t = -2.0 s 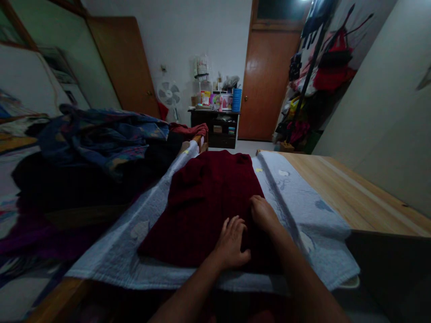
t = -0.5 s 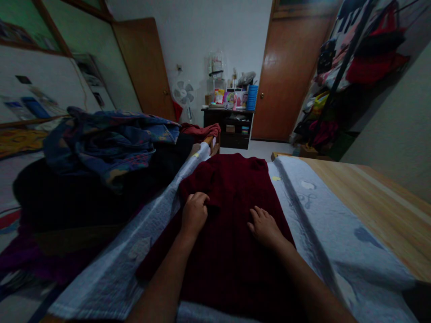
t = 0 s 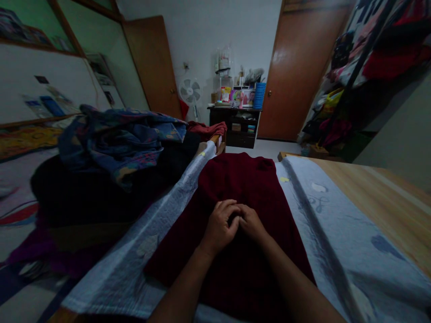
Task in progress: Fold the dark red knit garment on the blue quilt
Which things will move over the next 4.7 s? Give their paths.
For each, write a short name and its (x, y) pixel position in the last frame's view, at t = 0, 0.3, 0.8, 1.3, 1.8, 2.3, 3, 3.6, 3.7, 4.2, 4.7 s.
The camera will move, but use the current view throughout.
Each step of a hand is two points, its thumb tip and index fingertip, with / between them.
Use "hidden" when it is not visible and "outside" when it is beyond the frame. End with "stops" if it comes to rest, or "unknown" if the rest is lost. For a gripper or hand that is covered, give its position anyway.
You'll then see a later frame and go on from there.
dark red knit garment: (236, 224) (233, 224) (237, 227) (239, 226) (244, 226) (257, 227) (260, 228) (257, 226) (255, 226) (252, 224) (255, 222)
left hand: (236, 218)/(242, 212) (199, 212)/(199, 203) (202, 218)/(191, 205) (192, 224)/(192, 217) (218, 223)/(221, 208) (237, 243)/(238, 222) (254, 249)/(249, 231) (236, 233)/(234, 213) (237, 234)/(236, 215) (229, 219)/(231, 207) (233, 238)/(235, 221)
right hand: (238, 217)/(229, 209) (241, 201)/(236, 199) (276, 195)/(273, 190) (273, 201)/(270, 194) (278, 198)/(277, 188) (311, 193)/(312, 182) unknown

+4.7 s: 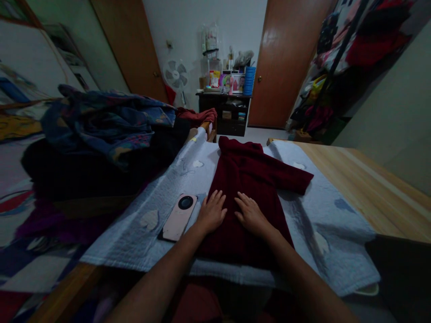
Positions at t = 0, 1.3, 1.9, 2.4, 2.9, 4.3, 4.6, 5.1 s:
left hand: (225, 209)/(226, 196) (241, 269)/(246, 232) (245, 265)/(244, 228) (240, 241)/(242, 227) (237, 239)/(241, 234) (234, 179)/(232, 169) stops
right hand: (237, 213)/(234, 199) (258, 258)/(255, 256) (254, 243)/(247, 230) (250, 238)/(244, 227) (244, 217)/(237, 208) (245, 195)/(241, 199) (248, 169)/(245, 162) (257, 162)/(252, 159)

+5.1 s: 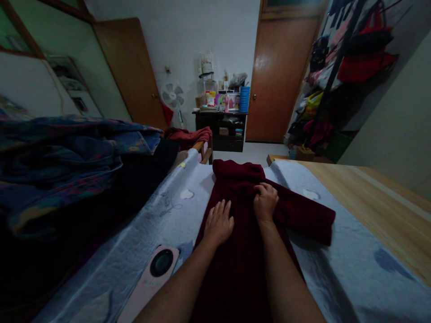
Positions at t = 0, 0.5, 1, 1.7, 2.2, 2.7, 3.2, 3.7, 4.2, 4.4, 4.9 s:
dark red knit garment: (244, 233) (245, 230) (247, 226) (248, 226) (248, 223) (250, 222) (245, 220) (243, 219) stops
left hand: (231, 218)/(229, 202) (226, 194)/(226, 192) (226, 190)/(224, 184) (231, 194)/(228, 183) (231, 193)/(229, 182) (233, 192)/(228, 179) (234, 193)/(234, 184) (231, 189)/(231, 182) (229, 190)/(225, 184) (229, 190)/(225, 185) (218, 189)/(215, 183)
right hand: (259, 194)/(253, 189) (261, 193)/(259, 186) (263, 198)/(262, 195) (268, 190)/(263, 191) (262, 180)/(262, 178) (263, 173)/(264, 171) (241, 170)/(241, 165) (233, 165)/(233, 167) (234, 168)/(230, 162) (225, 170)/(220, 161) (228, 172)/(228, 168)

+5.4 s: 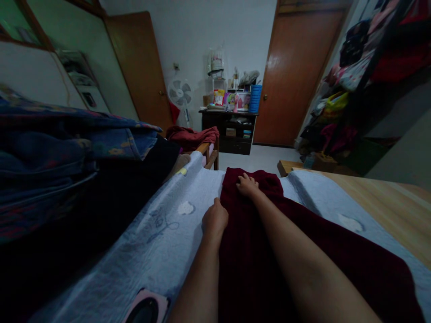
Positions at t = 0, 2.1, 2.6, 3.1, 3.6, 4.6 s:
dark red knit garment: (252, 248) (247, 242) (246, 241) (246, 242) (247, 243) (255, 242)
left hand: (219, 208)/(220, 204) (234, 176)/(232, 176) (236, 172)/(232, 173) (223, 171)/(225, 170) (238, 183)/(240, 176) (233, 180)/(234, 175)
right hand: (236, 184)/(238, 177) (238, 196)/(241, 188) (238, 197)/(241, 188) (239, 197)/(241, 189) (244, 196)/(241, 192) (262, 192)/(266, 193)

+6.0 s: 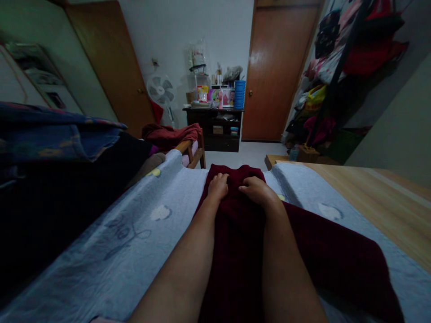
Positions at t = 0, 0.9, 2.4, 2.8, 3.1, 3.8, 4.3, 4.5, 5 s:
right hand: (241, 188)/(241, 191) (246, 187)/(245, 191) (237, 176)/(230, 169) (232, 191)/(227, 188) stops

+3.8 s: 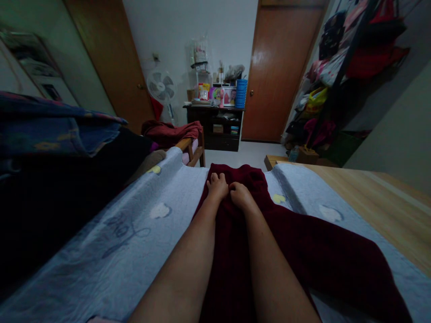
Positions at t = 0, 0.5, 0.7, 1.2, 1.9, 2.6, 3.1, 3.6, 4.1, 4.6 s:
dark red knit garment: (237, 242) (237, 241) (237, 241) (237, 240) (238, 241) (239, 242) (243, 251) (244, 258) (244, 262) (246, 267)
left hand: (225, 184)/(223, 178) (227, 184)/(227, 174) (225, 179)/(227, 174) (225, 181)/(227, 177) (227, 182)/(227, 175) (234, 187)/(233, 178) (239, 185)/(232, 177) (235, 184)/(232, 177) (232, 182)/(234, 177) (237, 185)/(232, 178)
right hand: (231, 191)/(227, 190) (233, 191)/(227, 189) (234, 191)/(228, 187) (234, 191)/(228, 187) (241, 190)/(242, 188) (238, 194)/(242, 195) (272, 216)/(274, 217) (298, 243)/(298, 239) (323, 264)/(316, 252) (373, 262)/(345, 249)

